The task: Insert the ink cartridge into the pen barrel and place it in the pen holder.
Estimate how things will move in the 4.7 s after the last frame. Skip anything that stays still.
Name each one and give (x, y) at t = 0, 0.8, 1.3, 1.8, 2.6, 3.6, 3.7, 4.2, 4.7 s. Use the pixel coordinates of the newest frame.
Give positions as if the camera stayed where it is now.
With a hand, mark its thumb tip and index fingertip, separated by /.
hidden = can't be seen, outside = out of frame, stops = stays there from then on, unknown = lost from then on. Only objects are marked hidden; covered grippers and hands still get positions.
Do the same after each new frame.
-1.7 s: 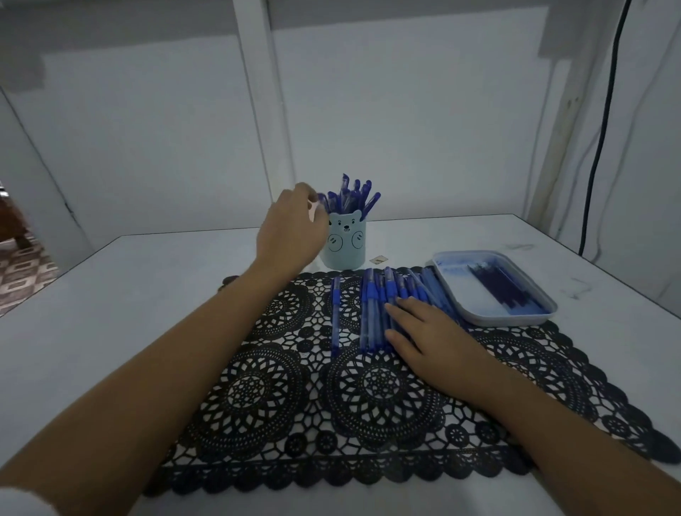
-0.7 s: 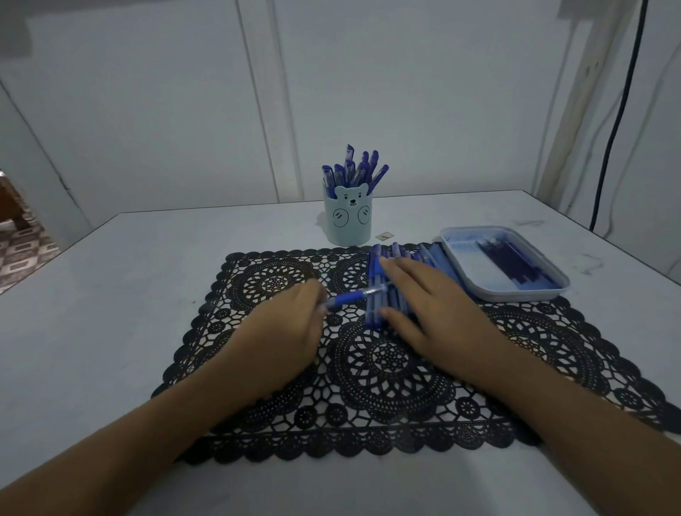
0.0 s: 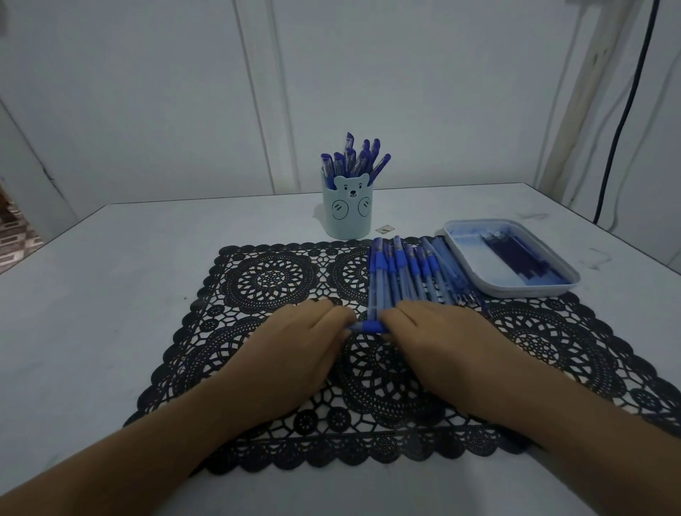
blue-grip pen barrel: (366, 327) (349, 303) (355, 303) (371, 318) (373, 315) (374, 305) (373, 309) (361, 320) (360, 323)
clear blue pen cap: (399, 287) (422, 289) (414, 331) stops
silver pen tip cone: hidden (382, 293) (390, 291) hidden hidden hidden hidden (391, 311) (387, 318)
left hand: (349, 327)/(350, 331) (333, 308)/(336, 313) (336, 311)/(342, 310) (348, 326)/(363, 320) (351, 321)/(362, 329) (360, 310)/(345, 310) (370, 313)/(352, 320) (355, 319)/(352, 324) (356, 324)/(352, 329)
right hand: (410, 356)/(390, 337) (415, 285)/(406, 285) (395, 293)/(392, 291) (401, 292)/(421, 321) (405, 282)/(420, 332) (392, 277)/(417, 328) (390, 276)/(411, 331) (392, 283)/(401, 331) (384, 300)/(392, 322)

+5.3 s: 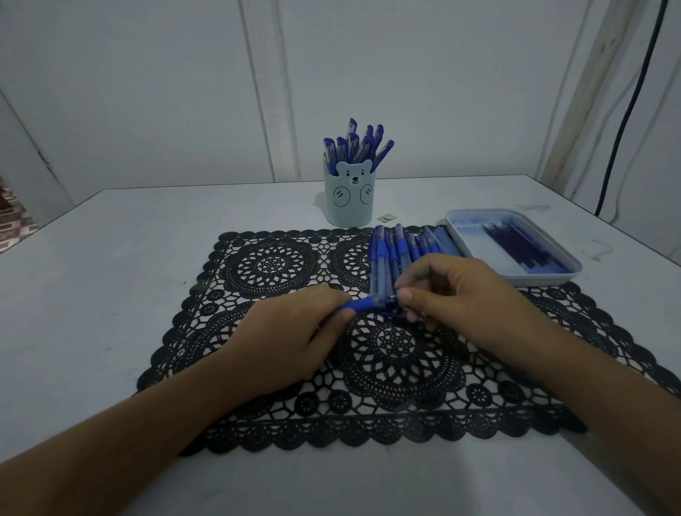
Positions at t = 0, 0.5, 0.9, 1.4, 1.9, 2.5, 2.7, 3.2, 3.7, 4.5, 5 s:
blue-grip pen barrel: (361, 304) (348, 291) (354, 296) (339, 281) (337, 283) (338, 285) (339, 285) (348, 288) stops
silver pen tip cone: (394, 300) (385, 339) hidden hidden hidden hidden hidden hidden hidden hidden (383, 338)
empty clear ink cartridge: hidden (374, 280) (383, 286) (447, 228) (459, 264) hidden hidden hidden hidden hidden hidden
full blue ink cartridge: hidden hidden hidden hidden hidden (502, 240) (493, 244) (466, 176) (439, 230) (418, 250) (375, 274)
left hand: (352, 308)/(356, 306) (342, 295)/(347, 291) (348, 301)/(352, 296) (337, 284)/(336, 288) (332, 284)/(334, 293) (333, 287)/(336, 293) (336, 285)/(336, 294) (343, 294)/(347, 293) stops
right hand: (394, 292)/(394, 293) (382, 343)/(367, 334) (392, 277)/(389, 273) (499, 217)/(495, 217) (456, 257)/(468, 254) (509, 261)/(524, 260) (513, 264)/(524, 266) (441, 228)/(428, 219) (399, 255)/(395, 246) (433, 231)/(422, 240) (372, 335)/(372, 326)

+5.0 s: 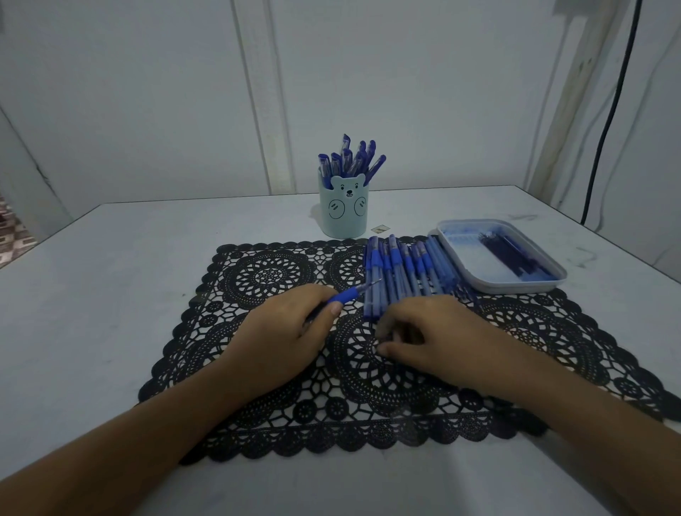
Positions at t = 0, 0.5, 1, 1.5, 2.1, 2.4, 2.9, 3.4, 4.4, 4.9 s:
blue-grip pen barrel: (345, 296) (347, 301) (360, 317) (358, 315) (357, 313) (358, 316) (347, 299) (346, 304) (353, 293) (290, 100)
clear blue pen cap: (408, 325) (408, 325) hidden hidden hidden hidden (397, 324) (404, 285) (373, 291) (280, 52)
silver pen tip cone: (378, 346) (386, 285) (389, 311) (379, 312) (380, 308) (379, 312) (374, 291) (375, 295) hidden hidden
left hand: (339, 302)/(342, 299) (341, 307)/(345, 302) (353, 320)/(357, 314) (352, 319)/(355, 312) (351, 318)/(354, 313) (351, 318)/(351, 314) (342, 307)/(342, 299) (343, 310)/(342, 301) (339, 300)/(340, 282) (289, 81)/(284, 76)
right hand: (367, 343)/(367, 334) (385, 284)/(378, 279) (385, 277)/(383, 322) (377, 296)/(386, 317) (377, 294)/(384, 318) (379, 303)/(387, 322) (384, 324)/(392, 315) (399, 278)/(393, 278) (372, 285)/(367, 260) (403, 288)/(404, 262)

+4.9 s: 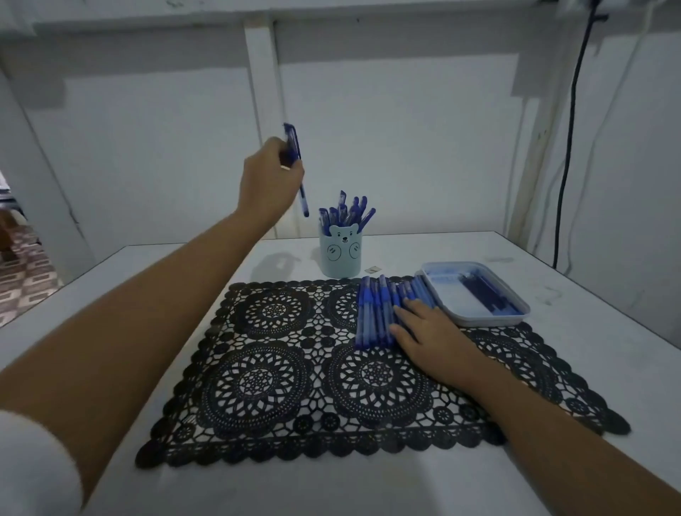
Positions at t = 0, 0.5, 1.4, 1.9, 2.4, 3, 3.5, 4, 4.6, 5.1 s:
blue-grip pen barrel: (297, 170) (330, 184) hidden hidden hidden hidden hidden hidden hidden hidden
blue-grip pen barrel: (361, 313) (361, 313) (362, 304) (355, 286) (350, 341) (348, 353) (330, 335) (345, 342) stops
clear blue pen cap: (291, 139) (329, 167) hidden hidden hidden hidden hidden hidden hidden hidden
clear blue pen cap: hidden hidden hidden (370, 273) hidden hidden (379, 340) hidden hidden hidden
silver pen tip cone: hidden hidden hidden hidden hidden hidden (359, 330) (374, 336) (370, 344) (370, 342)
left hand: (297, 158)/(293, 153) (324, 183)/(330, 152) (376, 306)/(359, 306) (346, 293)/(341, 301) (337, 345)/(337, 348) (337, 353)/(334, 357) (320, 343)/(321, 342) (329, 342)/(337, 348) (330, 349)/(339, 350) (331, 349)/(338, 349)
right hand: (389, 322)/(391, 299) (389, 322)/(389, 298) (388, 323)/(389, 300) (394, 314)/(391, 300) (368, 347)/(365, 342) (358, 362)/(359, 359) (369, 340)/(359, 316) (362, 342)/(364, 343) (362, 344)/(366, 344) (364, 333)/(361, 338)

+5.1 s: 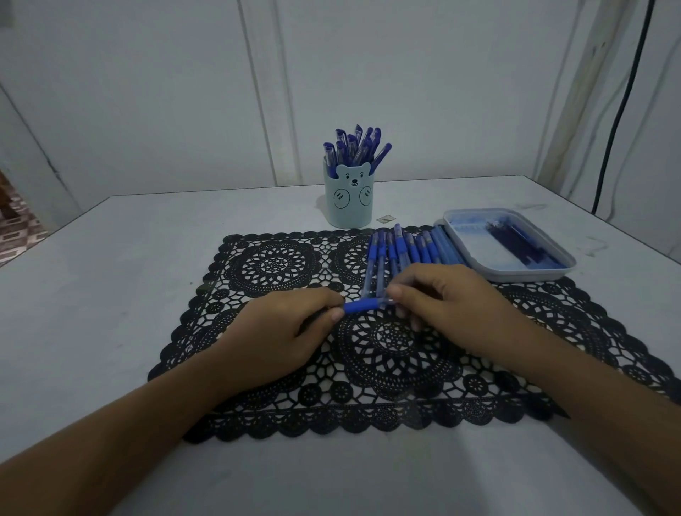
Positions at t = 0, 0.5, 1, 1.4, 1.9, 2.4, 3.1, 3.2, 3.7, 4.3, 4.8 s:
blue-grip pen barrel: (361, 306) (341, 282) (351, 290) (342, 284) (330, 274) (333, 279) (334, 281) (336, 280) (343, 282) stops
silver pen tip cone: (388, 301) (384, 323) hidden hidden hidden hidden hidden hidden hidden hidden (383, 296)
empty clear ink cartridge: hidden (369, 269) (384, 279) (402, 262) (454, 252) hidden hidden hidden hidden hidden hidden
full blue ink cartridge: hidden hidden hidden hidden hidden hidden (499, 231) (497, 205) (442, 231) (431, 249) (374, 271)
left hand: (341, 309)/(349, 309) (324, 291)/(332, 297) (333, 299)/(340, 302) (325, 290)/(333, 295) (314, 287)/(319, 290) (316, 291)/(321, 293) (319, 292)/(324, 296) (320, 293)/(326, 296) (324, 296)/(334, 295) stops
right hand: (381, 290)/(378, 296) (380, 324)/(370, 319) (393, 267)/(389, 257) (442, 241)/(437, 247) (461, 252)/(467, 253) (515, 233)/(521, 245) (523, 248)/(527, 253) (512, 224)/(516, 230) (407, 250)/(406, 241) (405, 243)/(391, 247) (376, 290)/(368, 296)

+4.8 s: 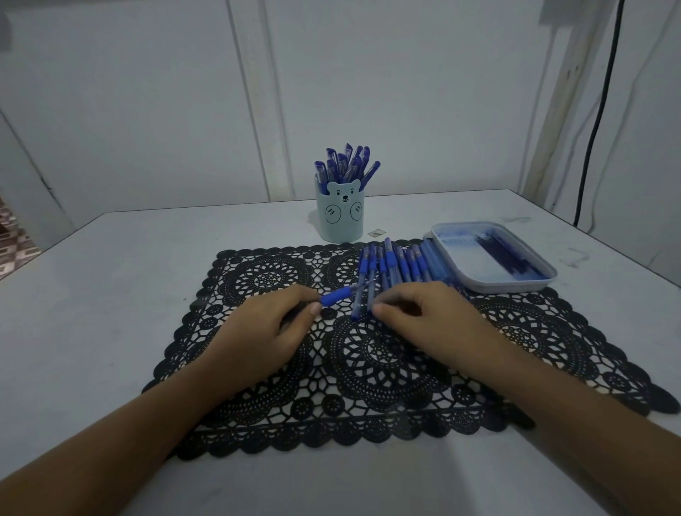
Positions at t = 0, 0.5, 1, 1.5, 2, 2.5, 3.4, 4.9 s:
blue-grip pen barrel: (335, 297) (336, 298) (348, 312) (350, 316) (349, 314) (350, 311) (343, 305) (273, 110)
clear blue pen cap: (401, 325) (401, 325) (401, 325) (401, 325) (401, 325) (401, 325) (393, 292) (251, 59)
silver pen tip cone: (373, 310) (384, 280) (374, 305) (378, 311) (372, 308) (377, 305) (373, 296) hidden
left hand: (319, 310)/(329, 308) (322, 310)/(330, 307) (329, 317)/(335, 316) (332, 321)/(338, 318) (331, 319)/(337, 316) (331, 315)/(333, 315) (326, 313)/(331, 309) (257, 77)/(260, 81)
right hand: (366, 304)/(359, 310) (386, 276)/(378, 275) (373, 279)/(380, 325) (369, 291)/(376, 320) (366, 301)/(368, 319) (380, 282)/(380, 306) (399, 276)/(393, 285) (380, 295)/(379, 263)

